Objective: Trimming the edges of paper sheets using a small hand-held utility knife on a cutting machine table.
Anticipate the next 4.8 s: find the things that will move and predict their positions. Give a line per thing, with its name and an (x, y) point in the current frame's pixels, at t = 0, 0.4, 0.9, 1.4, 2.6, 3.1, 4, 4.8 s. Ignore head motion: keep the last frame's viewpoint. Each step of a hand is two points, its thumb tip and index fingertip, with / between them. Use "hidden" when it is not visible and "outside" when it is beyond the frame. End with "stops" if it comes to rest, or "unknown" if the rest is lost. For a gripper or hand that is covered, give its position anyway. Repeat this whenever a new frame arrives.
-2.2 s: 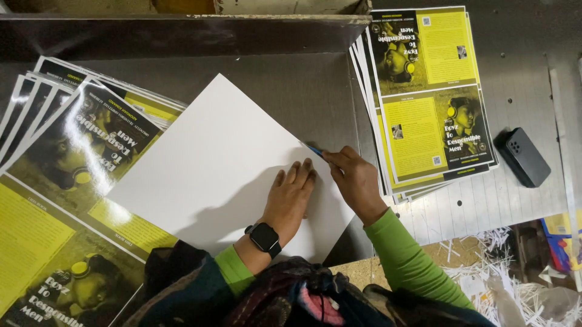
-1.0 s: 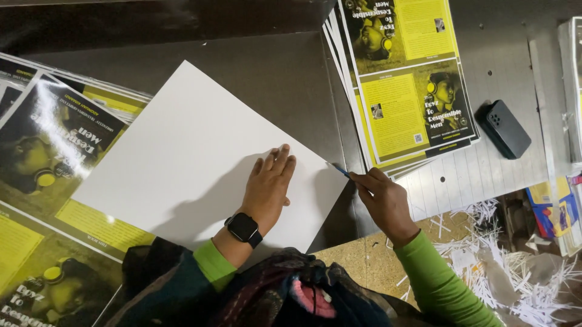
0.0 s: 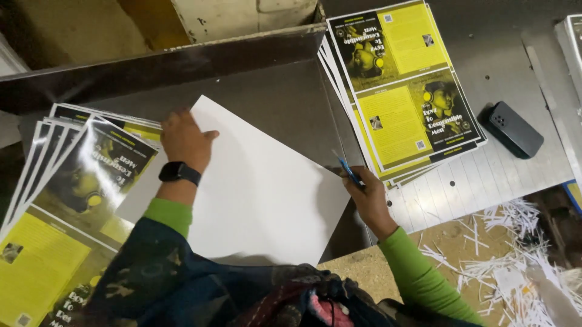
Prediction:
white paper sheet: (236, 193) (248, 191) (226, 210) (219, 181) (358, 211) (314, 219) (236, 191) (233, 186)
blue utility knife: (348, 170) (315, 122) (381, 172) (505, 269) (505, 252) (424, 113) (266, 106) (268, 105)
left hand: (214, 132)/(188, 112) (207, 119)/(200, 115) (123, 107)/(102, 107) (3, 99)/outside (139, 138)/(109, 137) (151, 261)/(123, 240) (256, 146)/(252, 125) (251, 137)/(254, 108)
right hand: (344, 179)/(344, 171) (300, 145)/(306, 123) (361, 188)/(363, 183) (489, 283)/(493, 269) (471, 250)/(468, 244) (409, 120)/(404, 115) (276, 119)/(273, 107) (269, 114)/(264, 101)

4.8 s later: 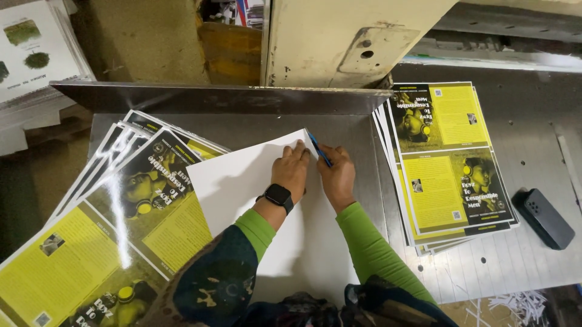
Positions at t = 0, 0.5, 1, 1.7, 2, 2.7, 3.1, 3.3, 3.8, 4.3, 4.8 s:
blue utility knife: (321, 152) (321, 154) (332, 173) (353, 215) (359, 227) (380, 246) (365, 237) (364, 233) (363, 232) (370, 247) (379, 265)
left hand: (298, 178)/(307, 152) (300, 172)/(307, 151) (297, 178)/(307, 153) (299, 180)/(308, 153) (313, 198)/(308, 155) (326, 222)/(337, 205) (338, 247)/(347, 223) (339, 247)/(347, 224) (340, 247)/(346, 225) (338, 247)/(346, 226) (350, 258)/(348, 231)
right hand: (320, 160)/(319, 147) (323, 164)/(320, 152) (335, 185)/(330, 172) (358, 225)/(351, 213) (364, 239)/(358, 228) (384, 258)/(381, 243) (369, 244)/(364, 231) (365, 239)/(361, 227) (366, 239)/(360, 226) (375, 258)/(369, 247) (386, 281)/(380, 267)

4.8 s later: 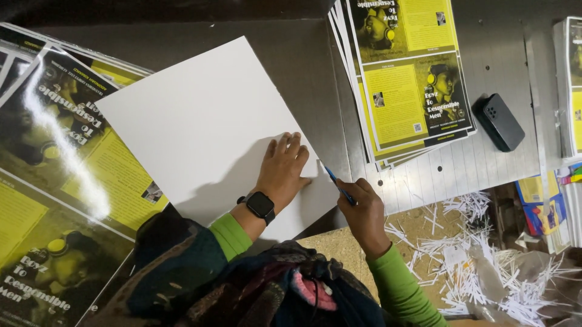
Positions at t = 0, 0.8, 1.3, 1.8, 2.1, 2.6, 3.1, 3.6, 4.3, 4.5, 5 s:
white paper sheet: (222, 149) (222, 149) (222, 149) (226, 154) (264, 161) (266, 177) (282, 203) (338, 272) (362, 307) (354, 293) (365, 288)
blue utility knife: (337, 183) (354, 211) (363, 226) (376, 213) (369, 201) (367, 192) (373, 188) (429, 140) (494, 125) (510, 143) (495, 233)
left hand: (307, 179)/(304, 152) (323, 183)/(308, 155) (321, 181)/(306, 157) (219, 69)/(191, 45) (221, 57)/(214, 52) (213, 28)/(207, 34) (255, 49)/(244, 53) (334, 100)/(322, 108) (357, 139)/(347, 144) (348, 134)/(335, 139) (372, 138)/(352, 137)
right hand: (344, 197)/(338, 185) (358, 223)/(353, 213) (369, 242)/(363, 230) (364, 222)/(368, 213) (363, 201)/(360, 194) (344, 199)/(349, 193) (340, 206)/(349, 194) (379, 158)/(391, 147) (429, 141)/(441, 129) (449, 156)/(457, 146) (465, 237)/(474, 223)

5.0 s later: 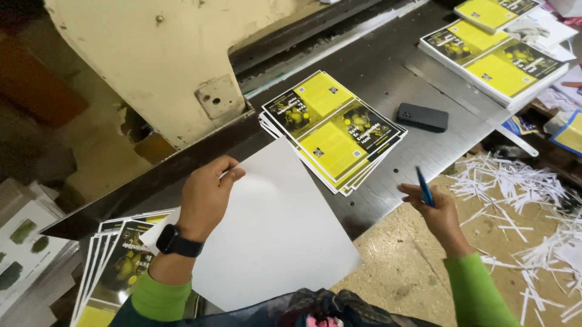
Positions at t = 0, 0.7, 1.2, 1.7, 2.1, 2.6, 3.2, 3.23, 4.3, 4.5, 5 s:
white paper sheet: (264, 234) (306, 226) (264, 226) (233, 232) (225, 234) (217, 233) stops
blue utility knife: (424, 187) (374, 169) (369, 233) (352, 203) (270, 196) (251, 187) (245, 186) (245, 185) (243, 183) (245, 184) (251, 189)
left hand: (240, 169)/(240, 174) (300, 162)/(297, 168) (235, 167)/(235, 168) (200, 183)/(195, 181) (247, 214)/(245, 192) (252, 221)/(243, 192) stops
right hand: (408, 202)/(406, 189) (350, 187)/(357, 179) (353, 250)/(357, 244) (360, 217)/(354, 212) (274, 201)/(269, 192) (255, 191)/(249, 185) (251, 190)/(244, 184) (251, 189)/(244, 183) (249, 188)/(242, 182) (252, 189)/(245, 184) (258, 194)/(251, 189)

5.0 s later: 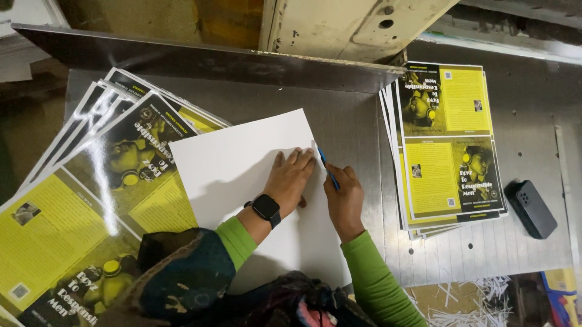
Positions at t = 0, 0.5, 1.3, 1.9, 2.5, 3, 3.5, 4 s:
blue utility knife: (327, 167) (333, 182) (327, 168) (325, 160) (333, 179) (337, 195) (343, 210) (350, 227)
left hand: (301, 201)/(315, 162) (301, 202)/(315, 163) (303, 203)/(316, 162) (302, 204)/(315, 164) (301, 201)/(315, 163) (300, 201)/(316, 166) (311, 206)/(316, 168) (317, 210)/(316, 167)
right hand: (331, 179)/(326, 167) (335, 192)/(331, 182) (330, 178)/(327, 166) (327, 170)/(324, 160) (335, 189)/(332, 179) (341, 204)/(336, 193) (346, 222)/(343, 210) (353, 238)/(350, 226)

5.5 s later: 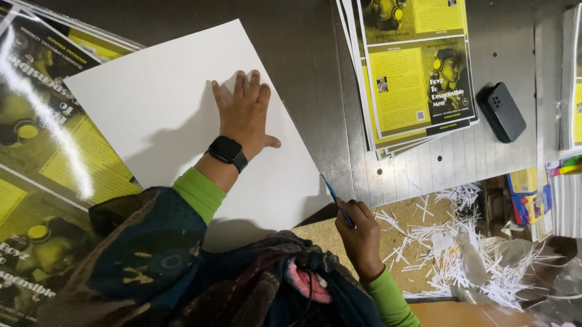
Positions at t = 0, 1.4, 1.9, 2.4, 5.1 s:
white paper sheet: (205, 138) (278, 189) (291, 233) (271, 195) hidden
blue utility knife: (338, 202) (404, 59) (416, 205) (431, 250) (528, 271)
left hand: (278, 144)/(265, 91) (297, 56)/(271, 60) (312, 15)/(280, 19) (265, 16)/(241, 26) unknown
right hand: (340, 211)/(336, 202) (356, 83)/(373, 61) (380, 214)/(388, 204) (435, 265)/(431, 253) (510, 263)/(493, 262)

